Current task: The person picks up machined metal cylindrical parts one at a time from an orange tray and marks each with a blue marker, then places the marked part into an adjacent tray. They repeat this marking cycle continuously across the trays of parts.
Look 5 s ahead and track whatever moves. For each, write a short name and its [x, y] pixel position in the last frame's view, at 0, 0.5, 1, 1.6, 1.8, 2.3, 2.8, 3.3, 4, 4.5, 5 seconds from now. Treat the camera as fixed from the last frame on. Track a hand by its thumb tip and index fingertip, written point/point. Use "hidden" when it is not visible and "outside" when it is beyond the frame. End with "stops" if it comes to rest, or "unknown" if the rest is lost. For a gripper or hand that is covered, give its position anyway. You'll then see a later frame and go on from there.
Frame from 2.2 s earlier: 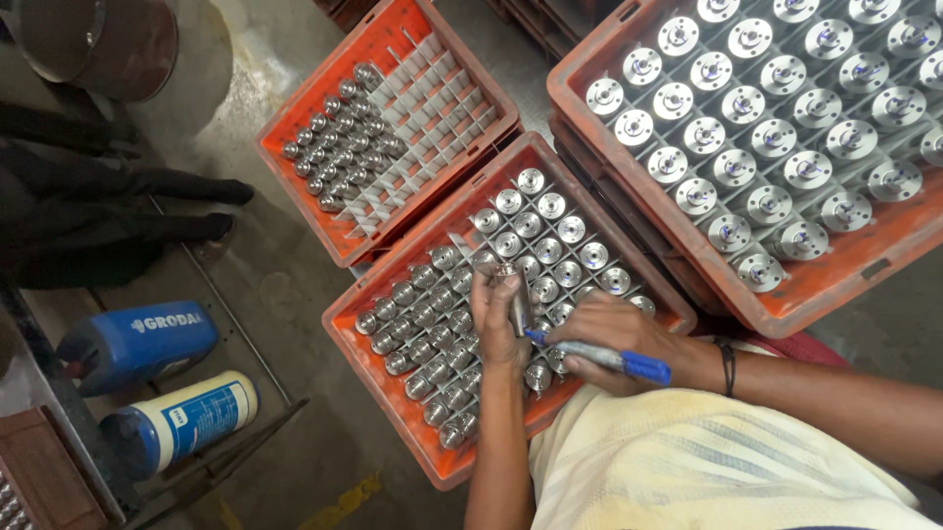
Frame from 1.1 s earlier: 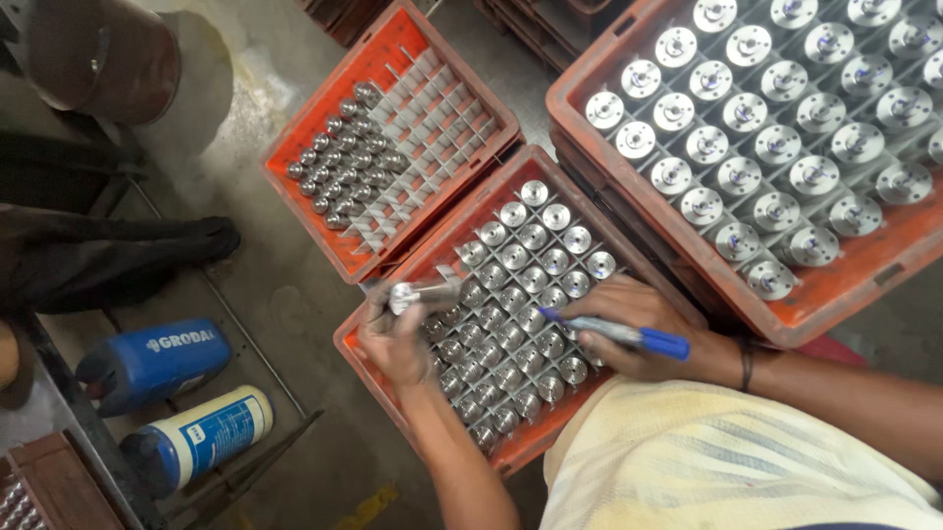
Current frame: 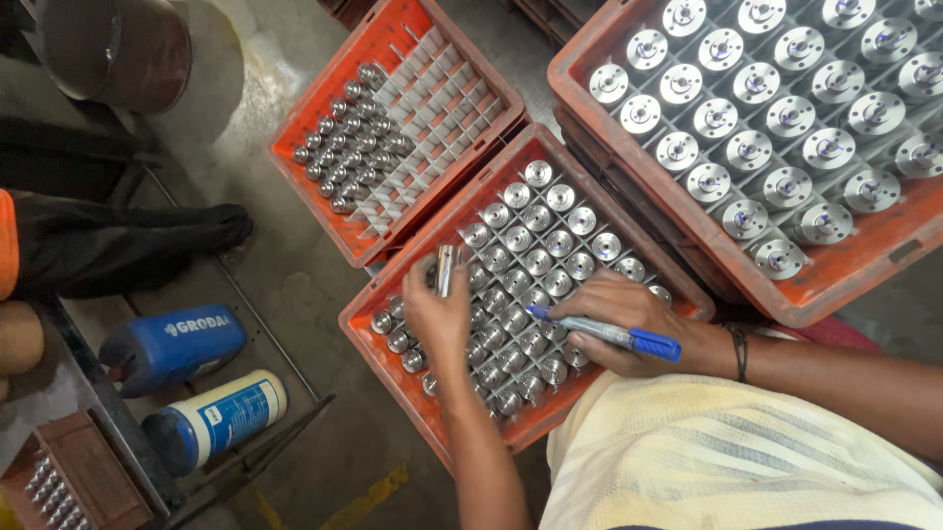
blue marker: [606, 331] [610, 325] [601, 358] [612, 333] [612, 331] [617, 328] [618, 334] [617, 331] [625, 320] [631, 317] [632, 316]
machined metal cylinder: [476, 275] [463, 288] [514, 297] [469, 290] [470, 282] stops
machined metal cylinder: [495, 258] [495, 258] [495, 258] [495, 258] [495, 258] [472, 279] [520, 302] [483, 273] [491, 272] [491, 272] [488, 263]
left hand: [448, 271]/[437, 263] [471, 289]/[443, 281] [479, 286]/[495, 260] [490, 278]/[469, 268] [488, 287]/[458, 266] [468, 288]/[460, 266] [494, 275]/[508, 260] [500, 266]/[473, 258] [511, 298]/[473, 281] [508, 293]/[479, 273] [535, 283]/[497, 272]
right hand: [575, 337]/[557, 315] [580, 329]/[561, 307] [562, 359]/[544, 344] [581, 338]/[564, 314] [581, 335]/[561, 310] [581, 332]/[563, 309] [583, 339]/[565, 315] [584, 337]/[569, 315] [589, 325]/[575, 300] stops

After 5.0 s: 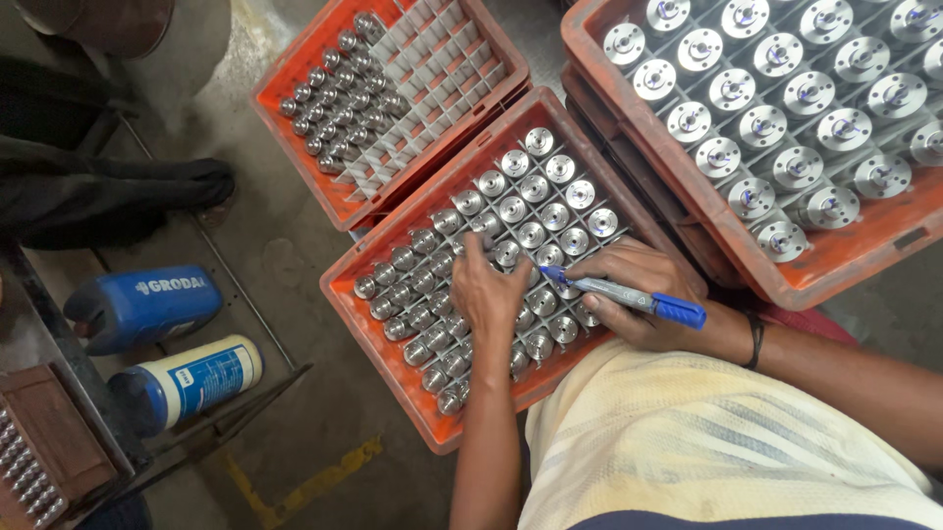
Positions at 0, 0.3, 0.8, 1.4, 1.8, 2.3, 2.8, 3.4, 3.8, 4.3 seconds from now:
blue marker: [623, 294] [625, 301] [611, 315] [613, 310] [609, 305] [575, 330] [585, 336] [588, 317] [578, 353] [580, 352]
machined metal cylinder: [505, 252] [452, 265] [513, 275] [495, 262] [506, 253] stops
machined metal cylinder: hidden hidden hidden hidden [484, 273] [493, 293] [492, 298] [483, 269] stops
machined metal cylinder: [462, 289] [462, 289] [462, 289] [462, 289] [462, 289] [462, 289] [462, 289] [462, 289] [453, 316] [487, 314]
left hand: [525, 258]/[487, 245] [429, 276]/[418, 249] [486, 247]/[506, 239] [519, 283]/[468, 249] [497, 280]/[468, 273] [459, 277]/[491, 262] [475, 283]/[486, 268] [486, 297]/[446, 288] [417, 303]/[444, 278] [482, 291]/[474, 274]
right hand: [586, 300]/[574, 276] [585, 303]/[572, 282] [575, 319]/[561, 297] [578, 315]/[564, 290] [576, 311]/[562, 288] [542, 331]/[526, 315] [554, 344]/[535, 325] [553, 326]/[537, 304] [550, 354]/[529, 340] [551, 361]/[528, 344]

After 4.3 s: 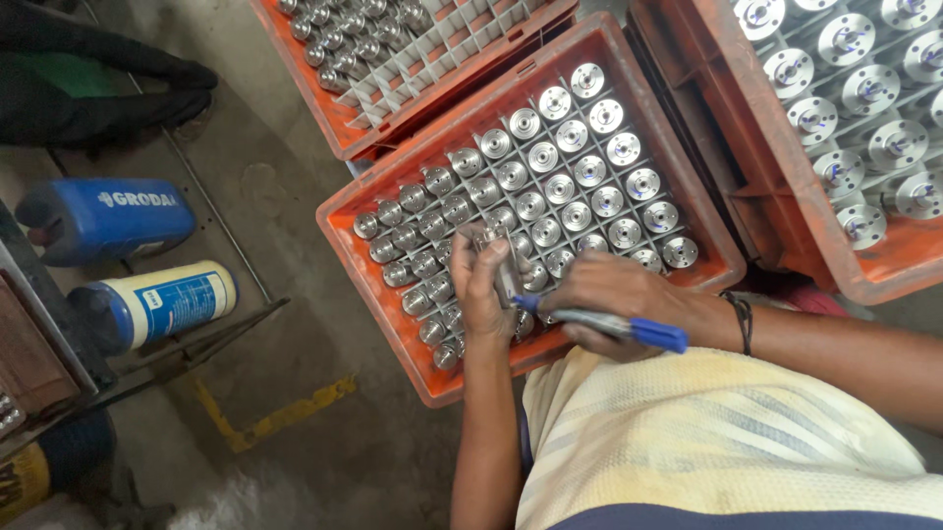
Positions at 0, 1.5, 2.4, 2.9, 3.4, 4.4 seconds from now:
blue marker: [601, 321] [617, 288] [604, 296] [612, 279] [587, 302] [601, 285]
machined metal cylinder: [498, 269] [473, 233] stops
machined metal cylinder: [457, 208] [419, 231] [480, 244] [468, 226] [457, 207] [457, 207]
machined metal cylinder: [438, 180] [438, 180] [438, 180] [435, 180] [481, 240] [439, 179]
left hand: [496, 243]/[487, 224] [399, 251]/[395, 212] [476, 218]/[480, 212] [456, 189]/[422, 182] [447, 222]/[485, 203] [440, 217]/[396, 195]
right hand: [567, 326]/[546, 307] [579, 288]/[560, 265] [568, 299]/[552, 276] [574, 283]/[561, 259] [552, 300]/[535, 278] [568, 286]/[550, 261]

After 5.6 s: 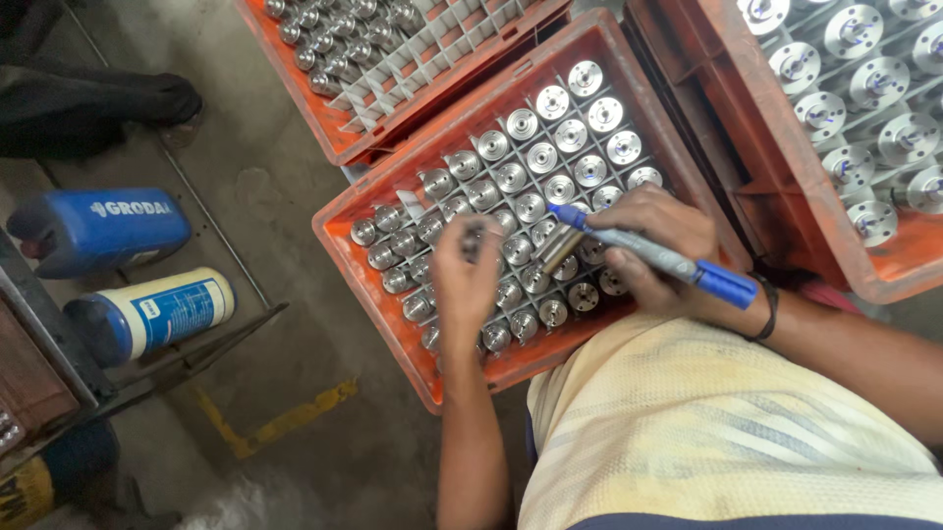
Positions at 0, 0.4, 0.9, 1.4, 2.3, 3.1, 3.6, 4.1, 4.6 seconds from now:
blue marker: [654, 255] [688, 235] [671, 250] [600, 334] [611, 294] [579, 302] [590, 308] [593, 295] [588, 322]
machined metal cylinder: [560, 247] [588, 236] [488, 266] [499, 257] [411, 200] stops
machined metal cylinder: [429, 227] [429, 227] [429, 227] [429, 227] [429, 227] [485, 255] [486, 271] [430, 227] [430, 227]
machined metal cylinder: hidden [447, 254] [447, 254] [447, 254] [447, 254] [447, 254] [447, 254] [447, 254] [408, 277]
left hand: [498, 227]/[489, 224] [601, 254]/[589, 212] [433, 242]/[490, 239] [454, 234]/[494, 221] [403, 225]/[388, 211] [448, 241]/[484, 220] [463, 253]/[474, 236] [426, 254]/[407, 235] [367, 278]/[400, 251]
right hand: [610, 248]/[598, 221] [643, 227]/[633, 199] [626, 245]/[616, 220] [568, 330]/[548, 316] [575, 295]/[559, 270] [544, 305]/[526, 284] [554, 310]/[537, 293] [559, 299]/[538, 276] [551, 318]/[529, 304]

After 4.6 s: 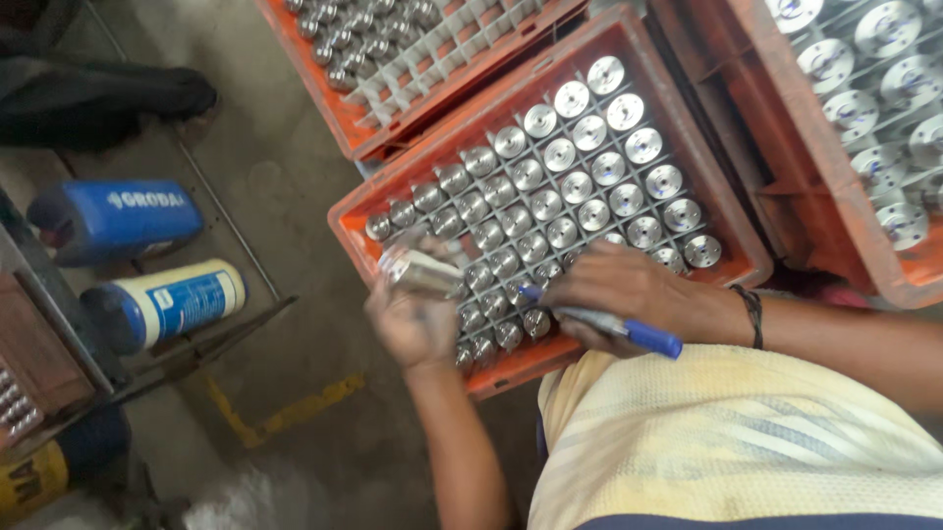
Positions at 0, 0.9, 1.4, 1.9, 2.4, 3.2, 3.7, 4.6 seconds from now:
blue marker: [604, 321] [602, 311] [608, 301] [586, 328] [601, 325] [605, 308] [585, 340] [610, 317]
machined metal cylinder: [423, 272] [455, 260] [461, 250] stops
machined metal cylinder: hidden hidden [433, 264] [485, 278] [489, 280] [435, 264] stops
machined metal cylinder: [410, 275] [410, 275] [410, 275] [410, 275] [410, 275] [407, 277] [469, 288] [418, 282]
left hand: [382, 273]/[415, 246] [454, 250]/[454, 243] [454, 276]/[414, 263] [448, 260]/[479, 243] [474, 263]/[484, 248] [430, 290]/[390, 272] [421, 260]/[469, 245] [434, 269]/[413, 263]
right hand: [567, 317]/[545, 301] [567, 315]/[546, 293] [570, 308]/[551, 281] [550, 334]/[532, 314] [564, 324]/[543, 303] [567, 317]/[550, 292] [555, 342]/[532, 325] [569, 317]/[552, 299]

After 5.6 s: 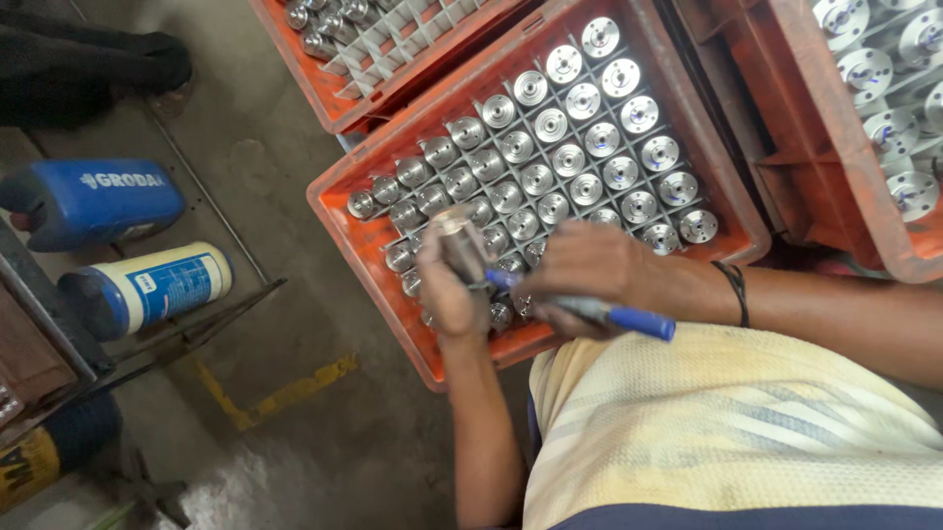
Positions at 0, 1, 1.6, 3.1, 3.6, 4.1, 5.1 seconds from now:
blue marker: [584, 305] [600, 280] [609, 279] [614, 274] [619, 266] [598, 297] [598, 281]
machined metal cylinder: [463, 247] [376, 248] hidden hidden hidden [380, 226] hidden
machined metal cylinder: [405, 215] [405, 215] [383, 248] [406, 215] stops
machined metal cylinder: [385, 188] [385, 188] [385, 188] [385, 188] [353, 217] [486, 239] [379, 203]
left hand: [423, 228]/[462, 205] [390, 244]/[362, 229] [381, 255]/[360, 230] [406, 220]/[364, 198] [347, 225]/[328, 207] [449, 221]/[488, 205] [392, 212]/[343, 195]
right hand: [543, 308]/[525, 298] [556, 285]/[541, 265] [564, 283]/[551, 262] [568, 276]/[553, 256] [569, 268]/[559, 247] [554, 298]/[542, 282] [557, 285]/[542, 261]

